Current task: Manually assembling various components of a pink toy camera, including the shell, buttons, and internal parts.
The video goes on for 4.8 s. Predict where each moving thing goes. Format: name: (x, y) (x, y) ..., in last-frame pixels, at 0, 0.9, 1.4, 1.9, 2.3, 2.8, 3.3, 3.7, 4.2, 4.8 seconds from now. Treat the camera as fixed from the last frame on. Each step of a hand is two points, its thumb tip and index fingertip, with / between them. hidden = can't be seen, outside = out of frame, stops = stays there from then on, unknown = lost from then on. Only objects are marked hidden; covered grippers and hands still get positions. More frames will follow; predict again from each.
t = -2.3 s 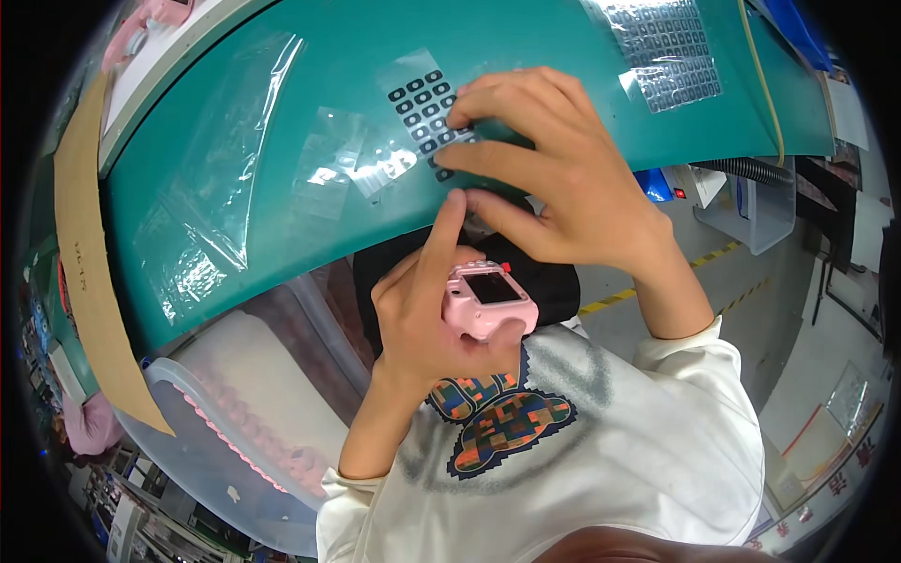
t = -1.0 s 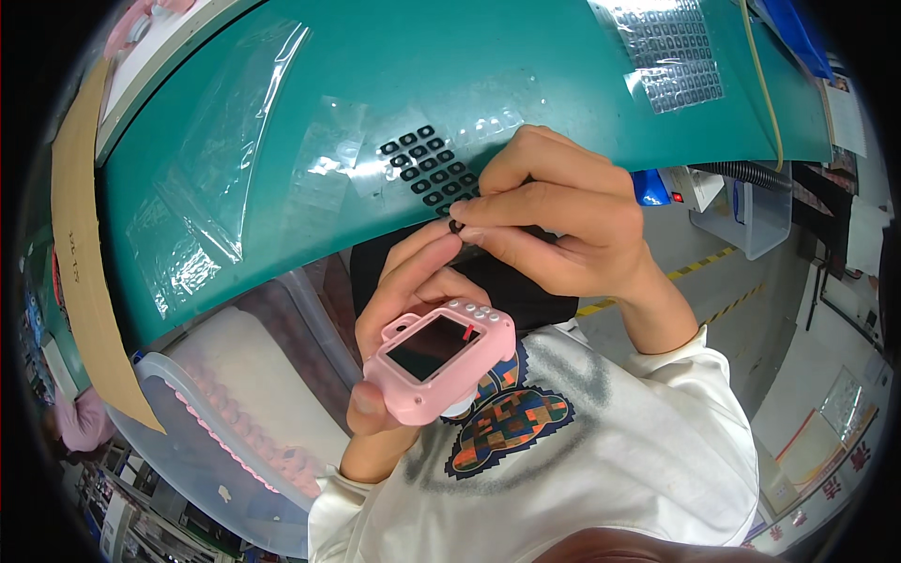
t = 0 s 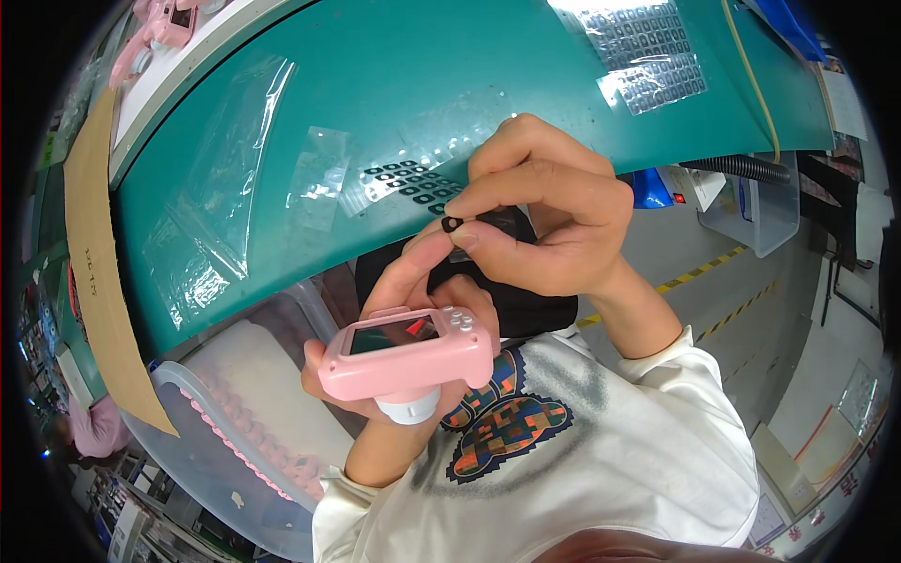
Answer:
pink toy camera: (405, 359) (366, 219) (520, 407) (602, 421) (605, 372) (604, 234) (596, 161) (606, 158) (593, 268) (579, 303)
clear sheet of black lens stickers: (411, 183) (415, 61) stops
small black lens sticker: (450, 224) (600, 136) (630, 217) (631, 232) (651, 239) (688, 249) (675, 254) (663, 259) (643, 266) (604, 285)
left hand: (289, 355)/(443, 230) (204, 213)/(334, 125) (463, 506)/(478, 231) (482, 538)/(612, 348) (536, 423)/(601, 277) (598, 197)/(609, 205) (593, 132)/(596, 149) (601, 130)/(606, 148) (573, 234)/(595, 220) (549, 281)/(582, 239)
right hand: (464, 230)/(455, 220) (587, 150)/(607, 128) (614, 222)/(630, 209) (621, 238)/(632, 225) (645, 248)/(651, 235) (678, 253)/(689, 246) (697, 265)/(706, 261) (694, 264)/(703, 258) (654, 268)/(660, 263) (622, 292)/(628, 296)

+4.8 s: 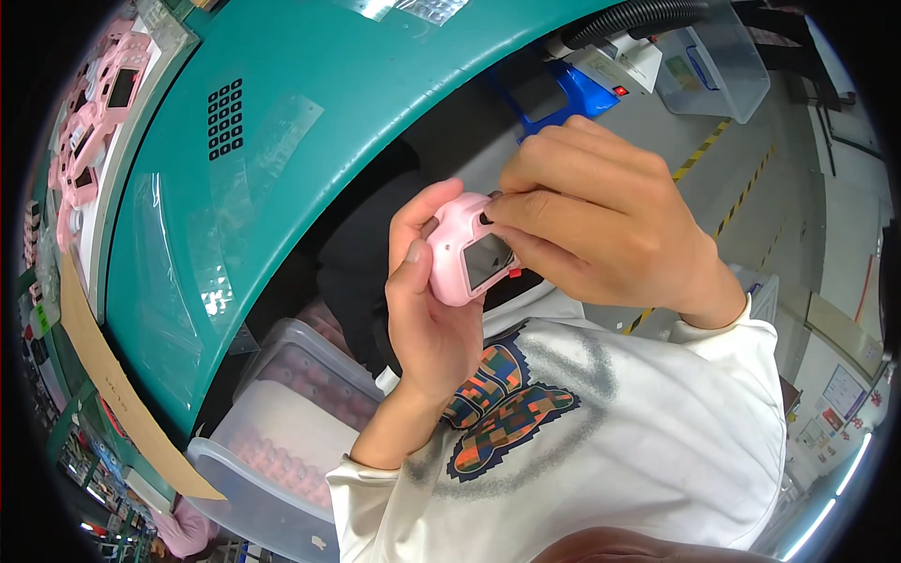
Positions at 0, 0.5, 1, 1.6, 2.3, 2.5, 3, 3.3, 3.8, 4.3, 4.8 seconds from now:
pink toy camera: (472, 251) (469, 247) (476, 265) (465, 283) (88, 193) (85, 158) (93, 116) (76, 132) stops
clear sheet of black lens stickers: (225, 120) (225, 120) (225, 120) (225, 120) (225, 120) (225, 120) (225, 120) (241, 126) (278, 164) (296, 211) (288, 218)
left hand: (414, 243)/(454, 179) (474, 251)/(479, 185) (479, 269)/(493, 213) (459, 290)/(460, 234) (74, 185)/(76, 179) (80, 152)/(79, 148) (78, 125)/(71, 131) unknown
right hand: (520, 215)/(519, 217) (522, 220)/(524, 227) (513, 254)/(509, 255) (496, 279)/(473, 239) (273, 152)/(256, 128) (282, 158)/(269, 137) (276, 158)/(263, 130) (274, 184)/(254, 142) (333, 200)/(297, 167) (352, 223)/(316, 210) (336, 232)/(320, 229)

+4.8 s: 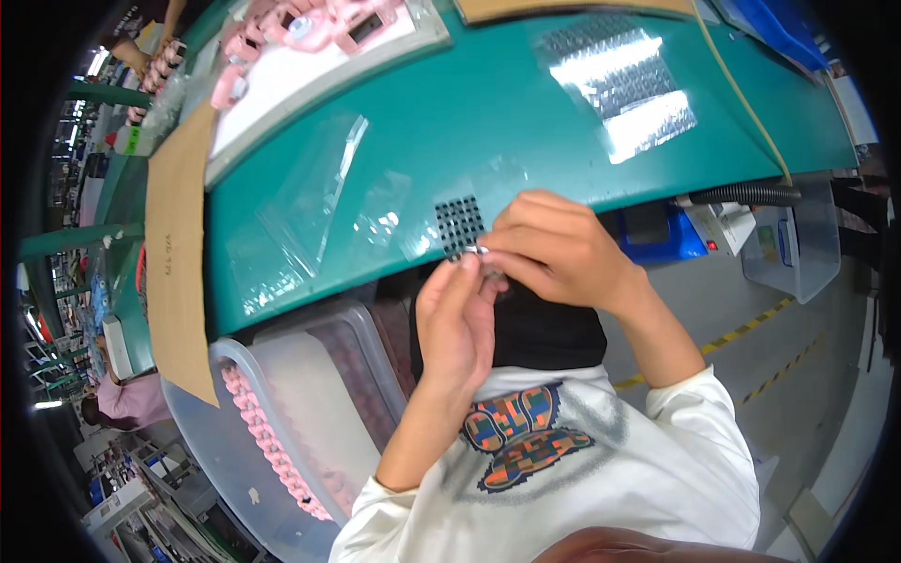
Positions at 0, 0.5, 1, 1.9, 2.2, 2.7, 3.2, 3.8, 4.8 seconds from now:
pink toy camera: hidden hidden hidden hidden hidden hidden hidden (331, 471) (283, 508)
clear sheet of black lens stickers: (460, 228) (465, 219) (474, 189) (448, 120) stops
small black lens sticker: hidden (484, 244) (496, 220) (529, 180) (507, 164) (527, 128) (515, 139) (499, 155) (494, 162)
left hand: (469, 265)/(486, 258) (469, 255)/(488, 247) (483, 234)/(503, 223) (318, 293)/(306, 255) (236, 450)/(233, 436) (304, 474)/(291, 468) (343, 477)/(336, 476) (343, 473)/(318, 464) (295, 542)/(253, 459)
right hand: (500, 259)/(493, 251) (502, 252)/(500, 246) (513, 232)/(511, 228) (537, 189)/(531, 178) (518, 174)/(512, 166) (537, 139)/(533, 128) (530, 147)/(525, 142) (509, 165)/(507, 158) (508, 169)/(505, 163)

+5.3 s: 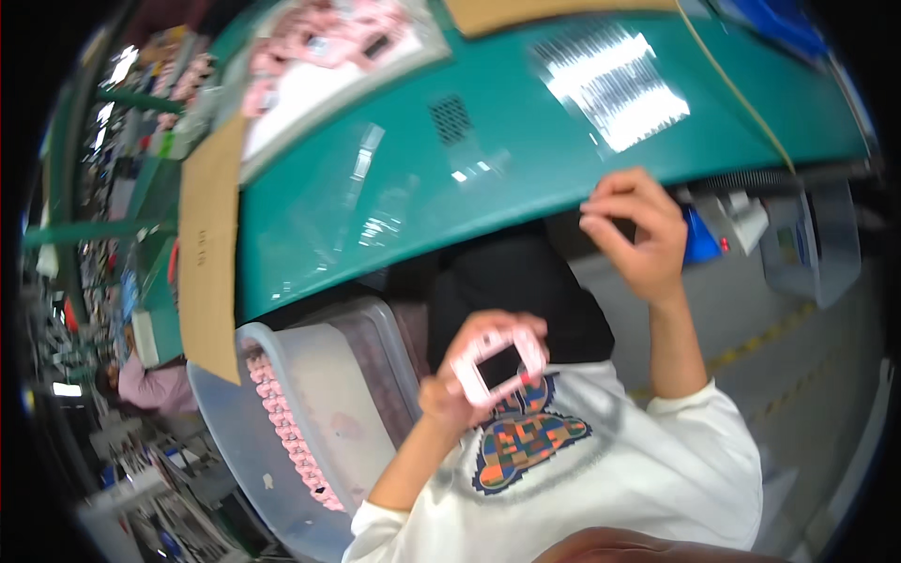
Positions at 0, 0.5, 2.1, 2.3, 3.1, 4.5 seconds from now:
pink toy camera: (500, 366) (641, 322) (659, 209) (656, 210) (628, 251) (572, 316)
small black lens sticker: (583, 213) (691, 255) (743, 276) (738, 274) (716, 266) (555, 310)
left hand: (454, 391)/(514, 319) (529, 336)/(638, 309) (651, 185)/(655, 197) (648, 181)/(653, 195) (599, 214)/(636, 229) (519, 293)/(588, 268)
right hand: (589, 221)/(588, 214) (689, 264)/(692, 252) (737, 283)/(743, 276) unknown

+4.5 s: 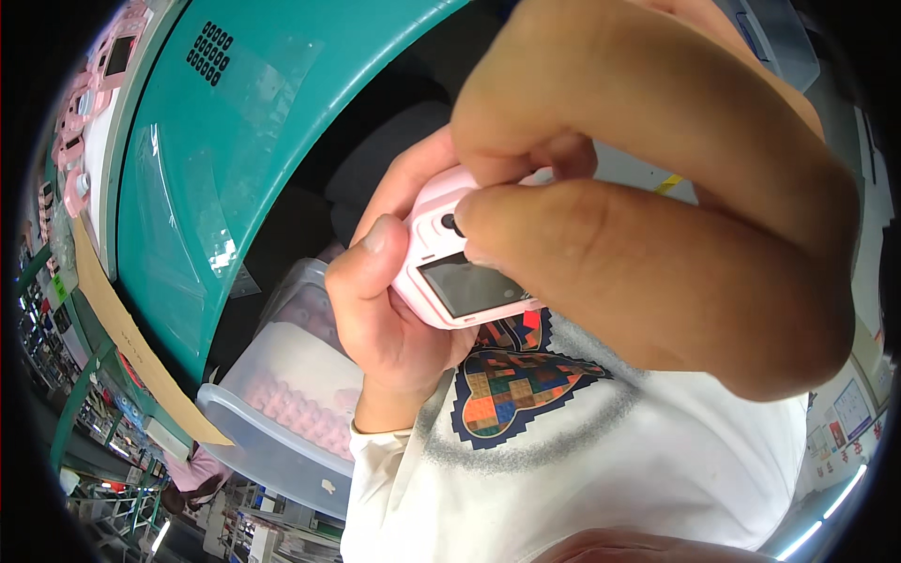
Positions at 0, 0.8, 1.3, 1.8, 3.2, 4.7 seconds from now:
pink toy camera: (465, 260) (427, 288) (427, 302) (358, 300) hidden hidden
clear sheet of black lens stickers: (211, 53) (211, 53) (211, 53) (211, 53) (260, 73) (243, 58)
small black lens sticker: (456, 222) (461, 260) hidden hidden hidden hidden
left hand: (377, 232)/(485, 126) (463, 292)/(477, 165) (455, 277)/(479, 174) (403, 266)/(421, 192) (206, 188)/(219, 192) (251, 133)/(253, 103)
right hand: (685, 247)/(700, 240) (567, 237)/(580, 221) (493, 273)/(482, 254) (517, 226)/(466, 163) (312, 95)/(289, 78) (275, 98)/(246, 105)

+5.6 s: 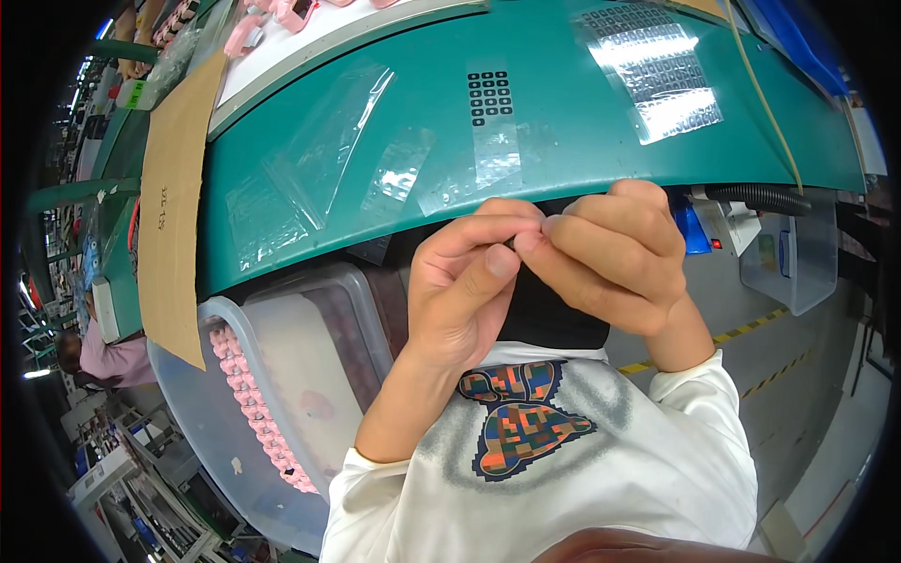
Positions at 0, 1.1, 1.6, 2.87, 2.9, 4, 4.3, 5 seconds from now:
pink toy camera: hidden hidden hidden hidden hidden (337, 470) (279, 486) (489, 310)
small black lens sticker: (542, 229) hidden hidden hidden hidden (509, 164) (499, 177) (534, 295)
left hand: (510, 269)/(522, 225) (509, 340)/(518, 296) (519, 316)/(522, 268) (403, 349)/(432, 326) (370, 379)/(393, 360) (339, 477)/(352, 482) (285, 498)/(292, 492) (454, 326)/(469, 249)
right hand: (530, 237)/(519, 250) (538, 301)/(529, 310) (534, 282)/(522, 289) (510, 245)/(496, 237) (516, 232)/(501, 223) (518, 166)/(499, 156) (508, 182)/(493, 172) (557, 291)/(547, 292)

